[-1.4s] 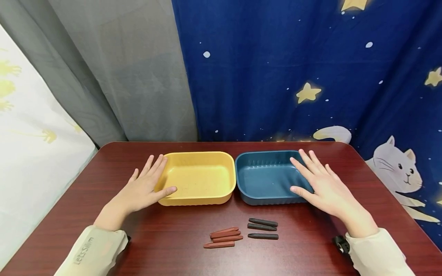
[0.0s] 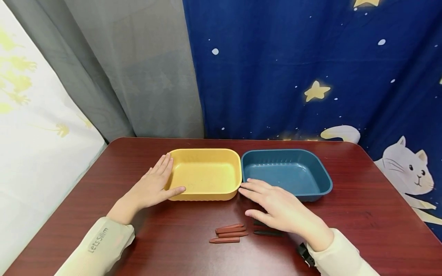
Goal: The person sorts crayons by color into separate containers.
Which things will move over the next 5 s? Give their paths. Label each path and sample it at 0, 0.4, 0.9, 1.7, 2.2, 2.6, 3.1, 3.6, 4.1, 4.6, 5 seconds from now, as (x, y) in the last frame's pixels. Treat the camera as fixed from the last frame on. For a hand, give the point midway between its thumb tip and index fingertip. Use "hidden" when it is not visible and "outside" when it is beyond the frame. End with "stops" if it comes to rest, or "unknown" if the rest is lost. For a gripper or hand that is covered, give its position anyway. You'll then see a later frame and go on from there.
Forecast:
brown crayon: (230, 226) (230, 226) (230, 226) (226, 226) (227, 226) (226, 227) (223, 218) (215, 203) (207, 185) (199, 182) (198, 185)
right hand: (238, 203) (227, 218) (226, 228) (227, 230) (228, 230) (227, 229) (220, 221) (212, 205) (204, 188) (194, 184) (195, 187)

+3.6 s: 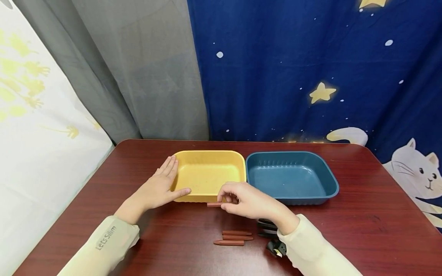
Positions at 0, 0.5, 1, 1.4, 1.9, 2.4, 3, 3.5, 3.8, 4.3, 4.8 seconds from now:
brown crayon: (219, 205) (211, 186) (203, 183) (203, 186) stops
brown crayon: (236, 233) (236, 233) (236, 233) (236, 233) (236, 233) (236, 233) (236, 233) (236, 233) (236, 233) (236, 233) (227, 233)
right hand: (216, 207) (208, 189) (198, 186) (199, 188) (200, 187) (206, 184) (214, 191) (222, 214) (221, 228) (223, 234) (223, 238)

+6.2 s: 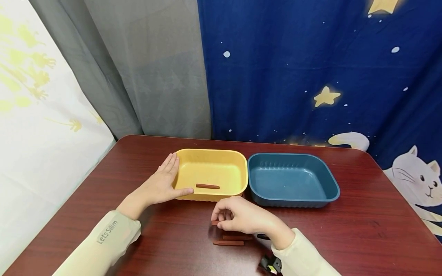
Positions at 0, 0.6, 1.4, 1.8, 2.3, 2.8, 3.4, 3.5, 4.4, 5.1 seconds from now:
brown crayon: (222, 223) (218, 202) (214, 174) (215, 168) (215, 172) (215, 178) (219, 167) stops
right hand: (212, 226) (208, 204) (204, 176) (205, 169) (206, 173) (208, 175) (208, 169) (207, 168) (219, 176) (230, 201)

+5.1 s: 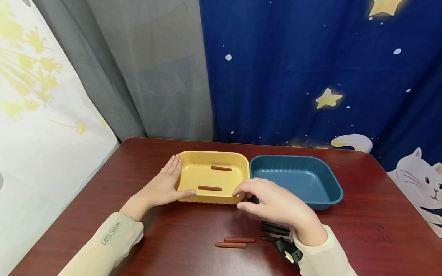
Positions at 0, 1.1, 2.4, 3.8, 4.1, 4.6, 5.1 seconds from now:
brown crayon: (240, 240) (240, 240) (235, 237) (219, 191) (216, 184) stops
right hand: (232, 202) (230, 241) (231, 237) (212, 192) (209, 186) stops

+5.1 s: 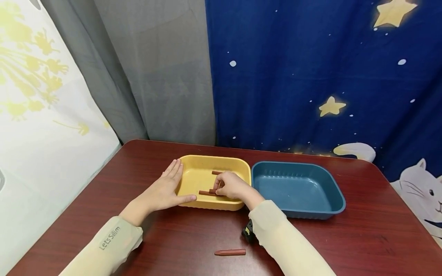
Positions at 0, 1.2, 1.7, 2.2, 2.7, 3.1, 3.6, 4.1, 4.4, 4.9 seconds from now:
brown crayon: (230, 252) (230, 252) (230, 252) (229, 253) (225, 242) (219, 214) (218, 196) (215, 189) (213, 184) (216, 184)
right hand: (212, 193) (225, 214) (224, 245) (228, 258) (220, 244) (216, 217) (214, 200) (210, 191) (208, 187) (212, 187)

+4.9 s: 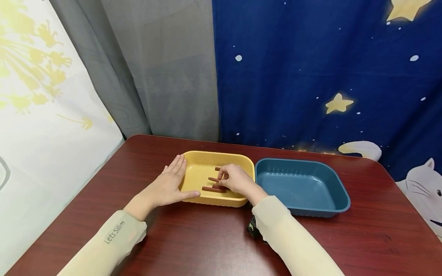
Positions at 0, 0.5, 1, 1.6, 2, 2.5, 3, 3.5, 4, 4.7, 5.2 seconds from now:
right hand: (215, 184) (216, 185) (217, 184) (236, 190) (263, 189) (314, 183) (338, 181) (328, 183) (324, 186) unknown

